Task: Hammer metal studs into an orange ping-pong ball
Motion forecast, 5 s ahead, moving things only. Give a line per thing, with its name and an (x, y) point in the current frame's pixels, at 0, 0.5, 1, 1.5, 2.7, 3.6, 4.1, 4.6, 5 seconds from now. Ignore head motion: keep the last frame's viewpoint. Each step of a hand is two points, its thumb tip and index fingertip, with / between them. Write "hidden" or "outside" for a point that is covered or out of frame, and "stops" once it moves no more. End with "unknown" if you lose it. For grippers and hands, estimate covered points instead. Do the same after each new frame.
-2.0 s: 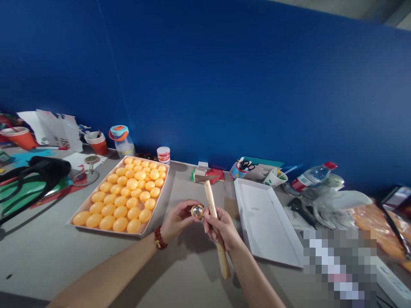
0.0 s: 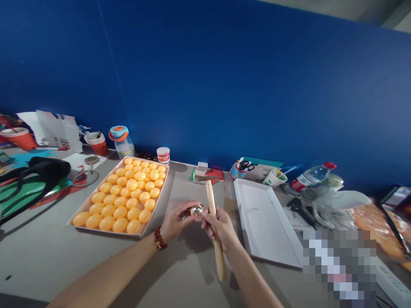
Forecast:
wooden-handled hammer: (214, 220) (213, 220) (213, 220) (214, 220) (214, 219) (214, 219) (213, 220) (209, 212) (206, 212)
orange ping-pong ball with metal studs: (197, 211) (197, 211) (197, 210) (197, 211) (197, 212) (197, 211) (197, 210) (185, 195) (182, 194)
left hand: (198, 218)/(199, 205) (198, 217)/(199, 204) (197, 217)/(199, 202) (197, 216)/(199, 204) (197, 217)/(199, 205) (196, 216)/(199, 204) (197, 215)/(199, 203) (182, 195)/(185, 187) (180, 193)/(183, 185)
right hand: (203, 211)/(205, 214) (203, 210)/(205, 214) (203, 210)/(206, 212) (203, 211)/(206, 211) (201, 213)/(204, 213) (203, 212)/(205, 214) (202, 210)/(205, 213) (205, 214)/(205, 221) (203, 215)/(206, 224)

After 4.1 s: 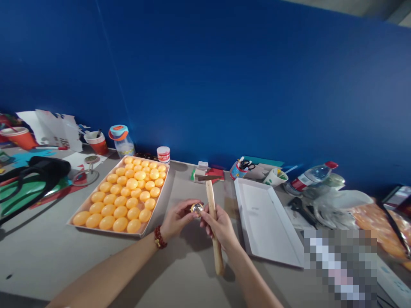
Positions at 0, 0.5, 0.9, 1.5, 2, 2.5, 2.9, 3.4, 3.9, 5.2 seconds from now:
wooden-handled hammer: (214, 219) (210, 211) (206, 212) (206, 212) (210, 210) (199, 211) (201, 210) (217, 215) stops
orange ping-pong ball with metal studs: (197, 210) (186, 195) (183, 193) (182, 194) (183, 195) (184, 199) (189, 202) (195, 208) stops
left hand: (197, 215)/(199, 202) (182, 194)/(186, 186) (181, 192)/(183, 184) (180, 191)/(184, 186) (183, 194)/(185, 188) (186, 200)/(188, 191) (190, 206)/(190, 196) (197, 213)/(197, 202) stops
right hand: (202, 209)/(205, 212) (205, 213)/(205, 220) (203, 214)/(206, 223) (203, 214)/(207, 224) (204, 212)/(204, 211) (198, 219)/(197, 212) (199, 216)/(198, 213) (205, 212)/(211, 210) stops

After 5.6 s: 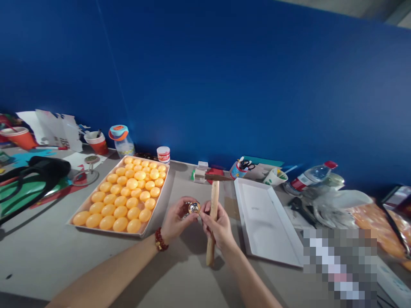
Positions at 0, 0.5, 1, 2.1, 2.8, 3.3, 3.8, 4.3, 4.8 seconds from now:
wooden-handled hammer: (213, 216) (213, 216) (213, 216) (212, 217) (212, 208) (210, 210) stops
orange ping-pong ball with metal studs: (194, 208) (194, 208) (194, 208) (195, 206) (186, 194) (183, 192) stops
left hand: (197, 215)/(196, 203) (197, 214)/(196, 202) (196, 213)/(196, 202) (196, 212)/(196, 199) (188, 197)/(186, 186) (185, 194)/(184, 185) stops

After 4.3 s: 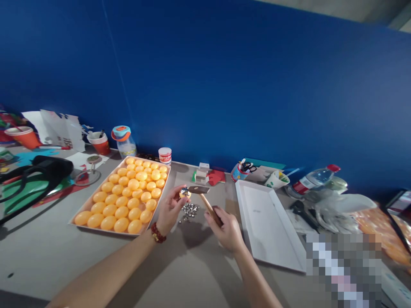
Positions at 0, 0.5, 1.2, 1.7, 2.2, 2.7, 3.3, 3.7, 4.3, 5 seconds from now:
wooden-handled hammer: (212, 211) (210, 212) (213, 210) (213, 215) (215, 220) (214, 221) (215, 219) (212, 217) (200, 214) (200, 214)
orange ping-pong ball with metal studs: (185, 194) (184, 194) (190, 199) (193, 207) (198, 216) (198, 217) (197, 213) (182, 198) (188, 205) (191, 207)
left hand: (186, 197)/(185, 186) (186, 198)/(185, 185) (193, 206)/(194, 193) (196, 212)/(199, 201) (201, 224)/(207, 210) (205, 230)/(206, 210) (201, 221)/(204, 207) (185, 197)/(187, 192) (193, 210)/(192, 198) (195, 214)/(194, 200)
right hand: (208, 215)/(209, 218) (207, 215)/(208, 219) (209, 214)/(208, 215) (206, 214)/(205, 214) (204, 212)/(208, 214) (203, 212)/(207, 216) (206, 209)/(207, 214) (207, 216)/(205, 212) (198, 218)/(195, 211) (198, 216)/(196, 213)

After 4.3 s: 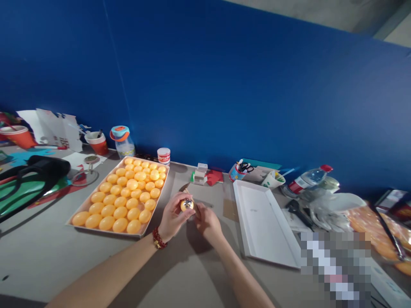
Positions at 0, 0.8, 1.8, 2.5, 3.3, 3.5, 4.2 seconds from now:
wooden-handled hammer: (198, 214) (198, 213) (198, 213) (217, 218) stops
orange ping-pong ball with metal studs: (187, 204) (190, 207) (188, 207) (196, 210) stops
left hand: (192, 209)/(191, 198) (194, 213)/(193, 199) (191, 210)/(193, 201) (198, 217)/(199, 202) (198, 218)/(200, 204) (198, 217)/(199, 204) (198, 216)/(200, 200)
right hand: (197, 218)/(193, 211) (197, 215)/(195, 213) (200, 216)/(196, 213) (206, 212)/(212, 211) (202, 214)/(209, 214) stops

